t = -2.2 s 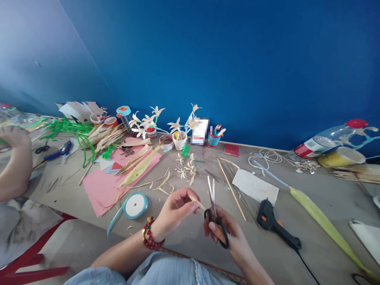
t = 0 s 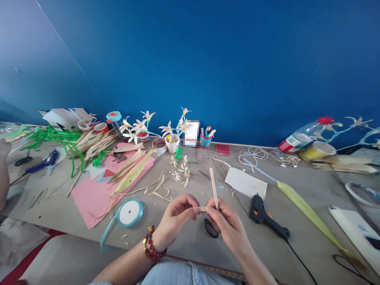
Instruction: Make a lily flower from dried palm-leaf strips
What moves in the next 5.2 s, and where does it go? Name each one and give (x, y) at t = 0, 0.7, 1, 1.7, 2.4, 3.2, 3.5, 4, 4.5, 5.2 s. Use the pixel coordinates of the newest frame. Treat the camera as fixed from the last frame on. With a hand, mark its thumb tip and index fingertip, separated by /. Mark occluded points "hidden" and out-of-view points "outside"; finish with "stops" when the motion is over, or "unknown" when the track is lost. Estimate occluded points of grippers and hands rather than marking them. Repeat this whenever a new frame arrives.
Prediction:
thin wooden stick: (216, 198) (200, 207) (202, 212) (215, 216) (218, 224) (225, 221) (216, 207) (215, 204) (205, 211) (204, 219)
small palm-leaf petal: (202, 209) (208, 209) (203, 209) (201, 208) (203, 218) (198, 209) (199, 218) (201, 206) (202, 211) (201, 218)
left hand: (199, 208)/(197, 212) (200, 210)/(199, 216) (201, 213)/(200, 220) (193, 211)/(191, 216) (197, 217)/(195, 221) (190, 212)/(188, 215) (195, 216)/(190, 220) (200, 211)/(199, 207) (198, 210)/(200, 212) (201, 219)/(203, 220)
right hand: (207, 204)/(212, 218) (204, 212)/(202, 224) (204, 210)/(210, 232) (217, 209)/(215, 230) (225, 221)/(236, 254) (224, 211)/(231, 242) (207, 214)/(203, 210) (204, 206)/(206, 211) (204, 213)/(212, 231) (204, 217)/(216, 246)

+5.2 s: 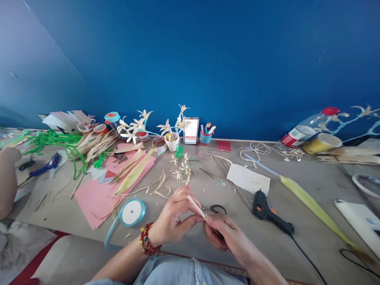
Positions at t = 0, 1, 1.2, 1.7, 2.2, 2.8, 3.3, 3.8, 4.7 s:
thin wooden stick: (205, 218) (233, 208) stops
small palm-leaf petal: (202, 216) (204, 206) (202, 204) (203, 209) (202, 209) (204, 214) (207, 219) (209, 223) (205, 217)
left hand: (202, 217)/(204, 219) (199, 207)/(199, 203) (203, 209)/(201, 208) (203, 209)/(201, 213) (206, 212)/(203, 216) (203, 214)/(202, 216) (197, 214)/(199, 218) (196, 208)/(196, 219) (198, 209)/(196, 215)
right hand: (205, 216)/(218, 244) (211, 209)/(212, 215) (210, 210)/(211, 215) (210, 212)/(213, 220) (211, 216)/(212, 222) (211, 217)/(215, 224) (213, 220)/(216, 226) (213, 222)/(218, 229) (212, 215)/(213, 223)

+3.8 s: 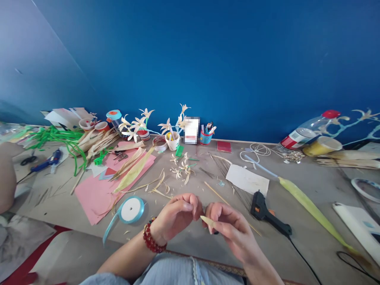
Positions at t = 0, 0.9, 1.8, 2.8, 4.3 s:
black-handled scissors: (210, 225) (210, 225) (210, 225) (210, 225) (207, 216)
small palm-leaf petal: (207, 221) (203, 215) (195, 211) (192, 205) (189, 197)
left hand: (195, 206)/(194, 216) (197, 207)/(194, 213) (190, 205)/(187, 211) (193, 207)/(190, 210) (191, 203)/(189, 204)
right hand: (211, 220)/(216, 227) (210, 213)/(211, 221) (209, 212)/(212, 220) (203, 213)/(202, 215) (207, 231)/(212, 222)

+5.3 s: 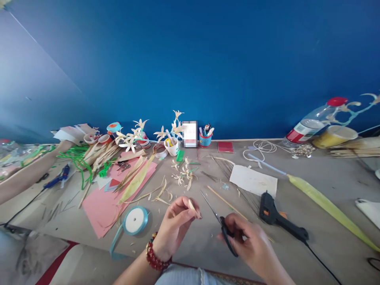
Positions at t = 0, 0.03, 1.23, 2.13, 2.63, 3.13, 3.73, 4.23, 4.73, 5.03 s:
black-handled scissors: (220, 221) (220, 220) (220, 218) (209, 221) (209, 221) (209, 221) (220, 221) (213, 243) (208, 237) (208, 235)
small palm-leaf petal: (192, 206) (192, 205) (138, 193) hidden hidden hidden hidden hidden hidden hidden
long dried palm-leaf strip: (164, 202) (164, 202) (164, 202) (191, 197) (211, 214) (215, 223) (196, 203) (195, 200) (201, 198) (200, 197)
left hand: (194, 210)/(191, 213) (193, 209)/(190, 212) (146, 184)/(150, 183) (176, 213)/(177, 216) (192, 238)/(193, 239) (207, 254)/(202, 253) (197, 227)/(192, 231) (193, 227)/(191, 234) (197, 228)/(193, 232) (198, 225)/(192, 231)
right hand: (217, 231)/(227, 235) (218, 229)/(228, 233) (228, 225)/(231, 224) (206, 226)/(206, 226) (204, 222)/(211, 232) (210, 222)/(216, 239) (234, 232)/(234, 230) (216, 268)/(217, 262) (210, 254)/(215, 255) (209, 253)/(215, 255)

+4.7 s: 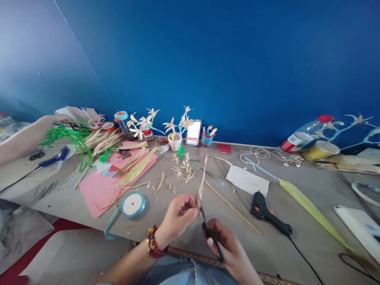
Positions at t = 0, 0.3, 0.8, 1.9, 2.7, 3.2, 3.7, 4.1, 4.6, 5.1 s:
long dried palm-leaf strip: (202, 184) (202, 183) (202, 182) (219, 200) (210, 218) (210, 225) (213, 226) stops
left hand: (197, 210)/(192, 214) (199, 208)/(193, 213) (200, 207)/(194, 212) (190, 198)/(188, 202) (193, 199)/(193, 206) (195, 204)/(193, 210) stops
right hand: (207, 234)/(209, 239) (206, 234)/(209, 239) (208, 232)/(211, 239) (209, 236)/(213, 243) (203, 242)/(206, 244) (203, 243)/(208, 247) (204, 246)/(214, 249) stops

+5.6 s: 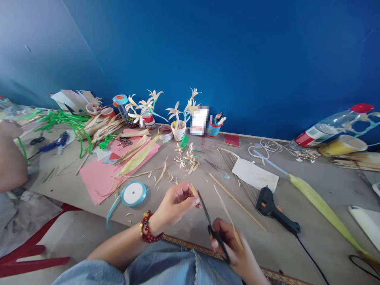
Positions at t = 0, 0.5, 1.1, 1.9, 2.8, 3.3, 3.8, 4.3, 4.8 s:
black-handled scissors: (210, 222) (223, 197) (226, 196) (206, 218) (208, 220) (213, 222) (222, 202) (226, 205) (215, 225)
short pointed palm-leaf piece: (194, 191) (205, 211) (205, 204) (201, 211) (200, 211) (200, 210) (209, 211) (207, 211) (205, 202)
left hand: (201, 199)/(197, 204) (202, 217)/(202, 221) (202, 206)/(199, 214) (200, 206)/(196, 213) (200, 208)/(195, 214) (201, 210)/(195, 217) (202, 221)/(202, 225) (206, 208)/(202, 213) (203, 197)/(200, 205)
right hand: (210, 238)/(218, 242) (207, 211)/(214, 205) (209, 211)/(213, 209) (206, 236)/(208, 238) (208, 240)/(212, 242) (210, 239)/(218, 241) (205, 218)/(213, 209) (207, 218)/(216, 212) (220, 248)/(211, 240)

